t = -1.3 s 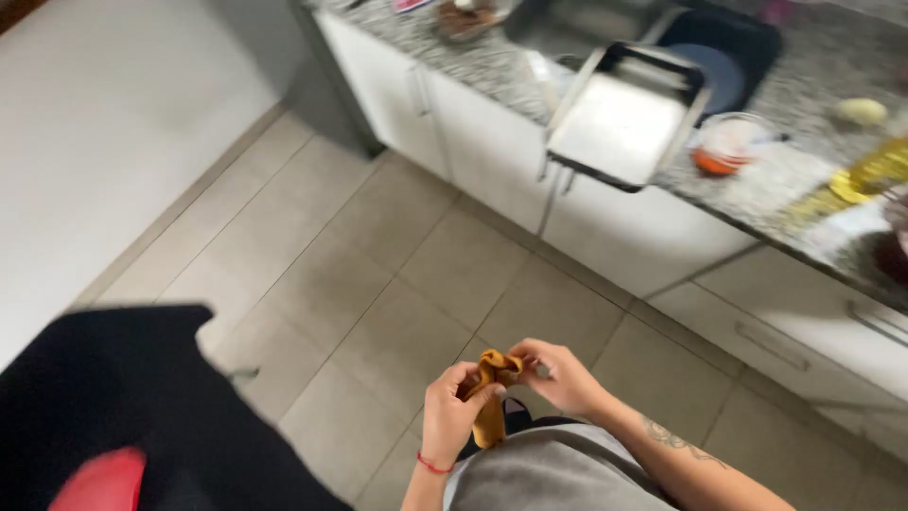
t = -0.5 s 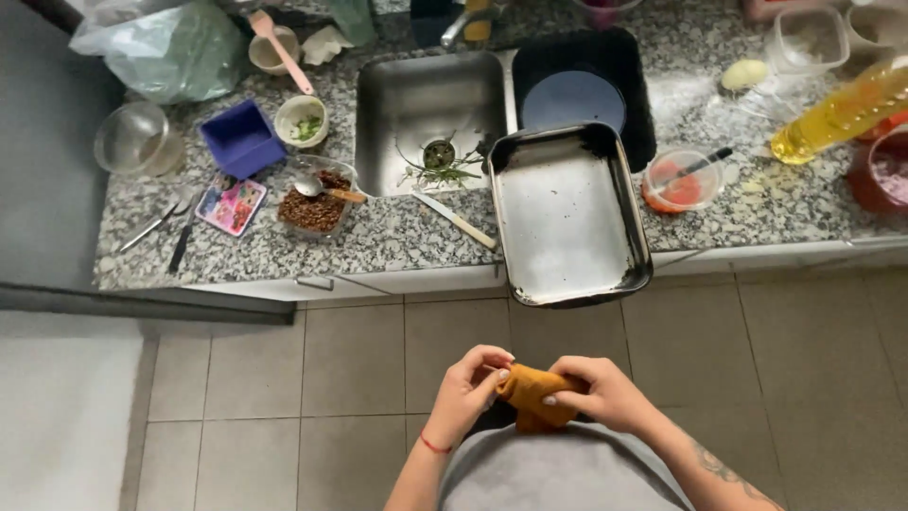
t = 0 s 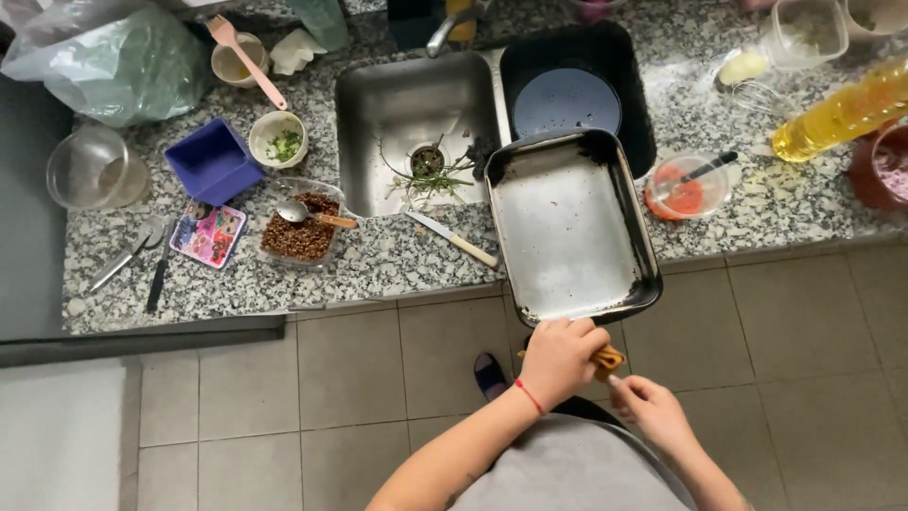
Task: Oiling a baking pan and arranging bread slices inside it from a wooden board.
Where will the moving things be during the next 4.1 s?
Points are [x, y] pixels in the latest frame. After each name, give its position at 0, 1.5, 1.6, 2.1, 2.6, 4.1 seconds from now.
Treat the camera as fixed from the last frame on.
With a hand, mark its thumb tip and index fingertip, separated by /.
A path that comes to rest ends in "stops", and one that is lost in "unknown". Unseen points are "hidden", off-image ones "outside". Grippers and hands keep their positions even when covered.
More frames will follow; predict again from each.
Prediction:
orange cloth: [607, 361] [632, 230] [635, 234] [368, 309] [359, 257] [354, 257]
metal baking pan: [573, 227] [504, 244] [493, 241] stops
knife with cream handle: [453, 238] [330, 371] [315, 372] [227, 298] [228, 278] [228, 278]
plastic oil bottle: [840, 114] hidden hidden hidden hidden [869, 96]
left hand: [592, 356]/[597, 348] [338, 397]/[324, 392] [321, 398]/[313, 392] [216, 304]/[215, 290] [227, 220]/[235, 216] [525, 211]/[528, 203]
right hand: [610, 379]/[619, 406] [613, 239]/[643, 254] [599, 255]/[633, 260] [335, 288]/[331, 286] [294, 269]/[307, 261] [859, 71]/outside

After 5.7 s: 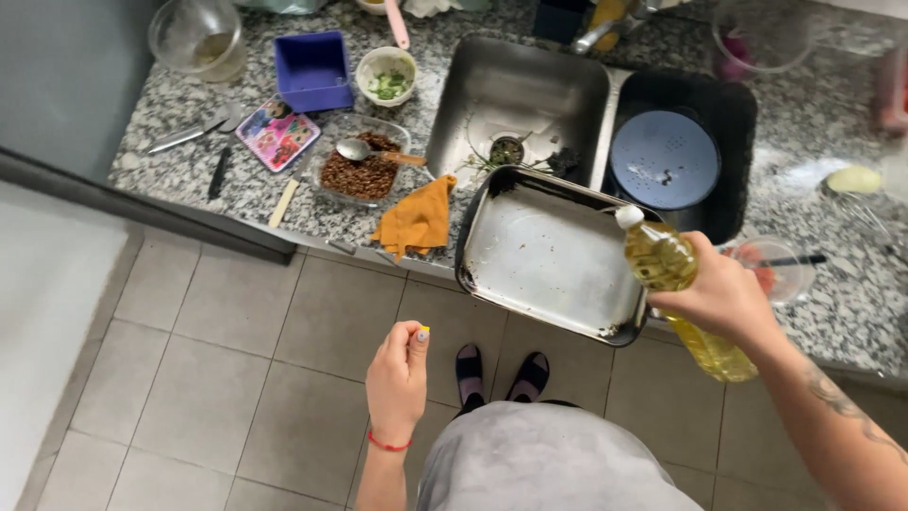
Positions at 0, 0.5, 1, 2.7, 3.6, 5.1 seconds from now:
orange cloth: [416, 220] [416, 220] [416, 220] [416, 220] [428, 204] [457, 201]
plastic oil bottle: [687, 295] [685, 369] [665, 306] [859, 242] stops
yellow bottle cap: [424, 331] [454, 310] [540, 264] hidden outside hidden
crumpled white paper towel: outside outside outside [450, 5] [590, 247] [541, 250]
left hand: [418, 333]/[424, 339] [454, 310]/[455, 318] [566, 285]/[557, 256] [441, 1]/[445, 10] [431, 230]/[434, 217] [460, 216]/[457, 213]
right hand: [652, 298]/[674, 248] [654, 374]/[657, 317] [632, 321]/[663, 248] unknown

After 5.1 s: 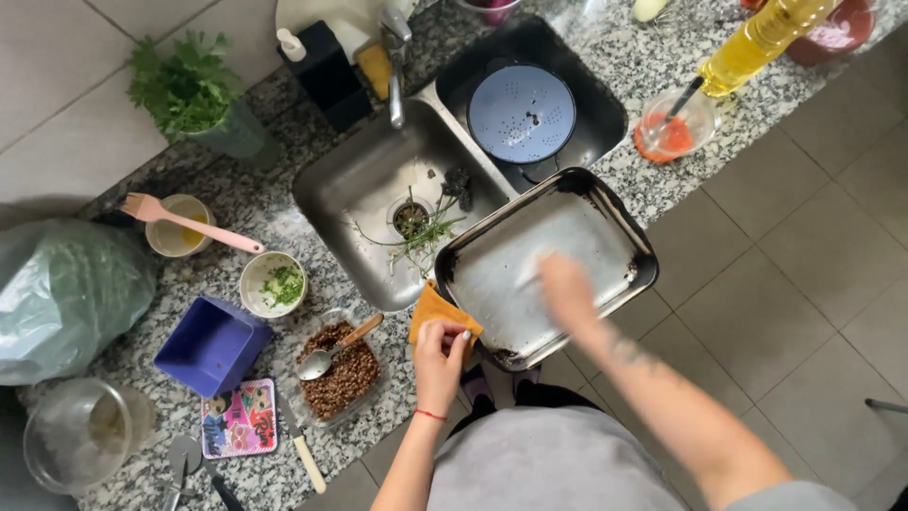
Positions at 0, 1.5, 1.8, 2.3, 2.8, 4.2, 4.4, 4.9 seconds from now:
orange cloth: [440, 312] [451, 316] [452, 316] [452, 316] [451, 316] [449, 315] [447, 313] [425, 340]
crumpled white paper towel: [531, 273] [559, 286] [584, 265] [569, 258] [616, 251] [590, 272] [510, 311] [543, 260]
left hand: [465, 332]/[461, 332] [470, 331]/[446, 318] [469, 332]/[445, 318] [468, 332]/[444, 318] [468, 331]/[445, 318] [469, 332]/[446, 318] [468, 331]/[454, 326] [436, 358]/[435, 352]
right hand: [542, 269]/[544, 279] [565, 302]/[574, 303] [591, 287]/[596, 294] [572, 275]/[567, 273] [613, 267]/[615, 272] [585, 280]/[580, 284] [532, 308]/[518, 295] [558, 282]/[549, 247]

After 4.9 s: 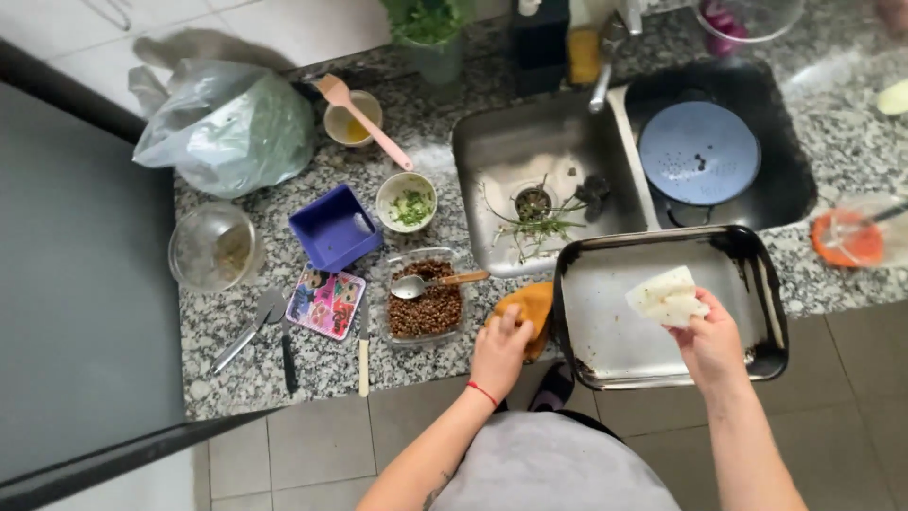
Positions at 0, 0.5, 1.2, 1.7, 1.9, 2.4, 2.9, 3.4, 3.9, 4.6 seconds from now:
orange cloth: [526, 311] [480, 329] [477, 319] [478, 298] stops
crumpled white paper towel: [667, 297] [555, 246] [408, 114] stops
left hand: [521, 333]/[523, 328] [483, 343]/[481, 344] [490, 352]/[491, 329] [649, 310]/[659, 304] outside outside outside outside outside outside
right hand: [673, 324]/[680, 287] [580, 253]/[556, 228] [462, 146]/[474, 114] [825, 367]/[828, 347] outside outside outside outside outside outside

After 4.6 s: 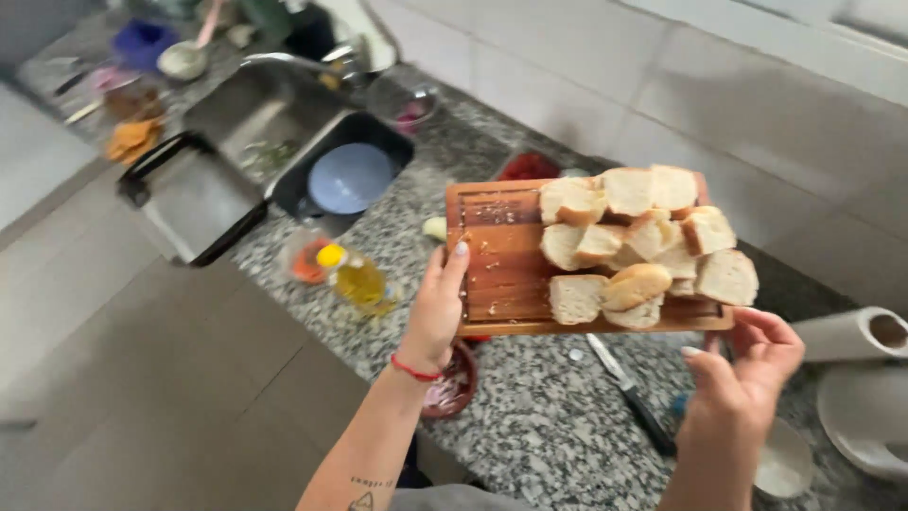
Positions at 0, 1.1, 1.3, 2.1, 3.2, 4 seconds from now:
wooden cutting board: [589, 255] [31, 317] [38, 250] [52, 121] [99, 132] [79, 126]
bread slice: [672, 187] [74, 245] [50, 192] [205, 175] [179, 167] [179, 167]
bread slice: hidden hidden hidden hidden [137, 107] [215, 183]
left hand: [462, 247]/[472, 236] outside outside outside [33, 100]/[57, 105] [8, 95]/[36, 100]
right hand: [693, 361]/[751, 325] [54, 249]/[62, 230] [46, 187]/[50, 179] [220, 178]/[225, 183] [129, 104]/[135, 99] [207, 188]/[209, 175]

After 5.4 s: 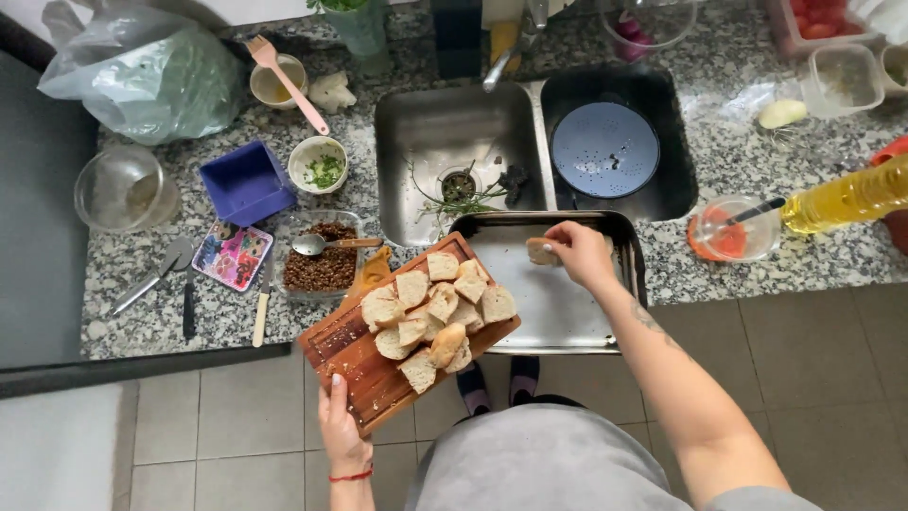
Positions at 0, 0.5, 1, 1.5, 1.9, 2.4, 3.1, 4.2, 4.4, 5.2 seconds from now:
wooden cutting board: [407, 334] [422, 336] [412, 344] [390, 349] [388, 350] [404, 344] [358, 362] [410, 320] [424, 315] [403, 323]
bread slice: [411, 288] [411, 288] [423, 273] [502, 260] [493, 256] hidden hidden [507, 247] stops
bread slice: [443, 265] [443, 265] [443, 265] [443, 265] [443, 265] [425, 275] [469, 250] [480, 247] stops
bread slice: hidden hidden hidden hidden hidden hidden hidden [592, 281] [560, 299] [556, 295]
left hand: [338, 375]/[336, 358] [349, 370]/[351, 354] [350, 370]/[348, 356] [319, 400]/[322, 385] [316, 402]/[318, 386] [330, 388]/[332, 370] [301, 445]/[295, 404] [341, 363]/[338, 351] [352, 356]/[353, 342] [332, 369]/[331, 353]
right hand: [549, 241]/[547, 237] [458, 257]/[466, 251] [431, 267]/[434, 262] [511, 253]/[512, 247] [494, 261]/[495, 240] [424, 276]/[443, 263] [483, 256]/[474, 260] [591, 297]/[595, 276] [568, 282]/[570, 269] [565, 304]/[556, 293]

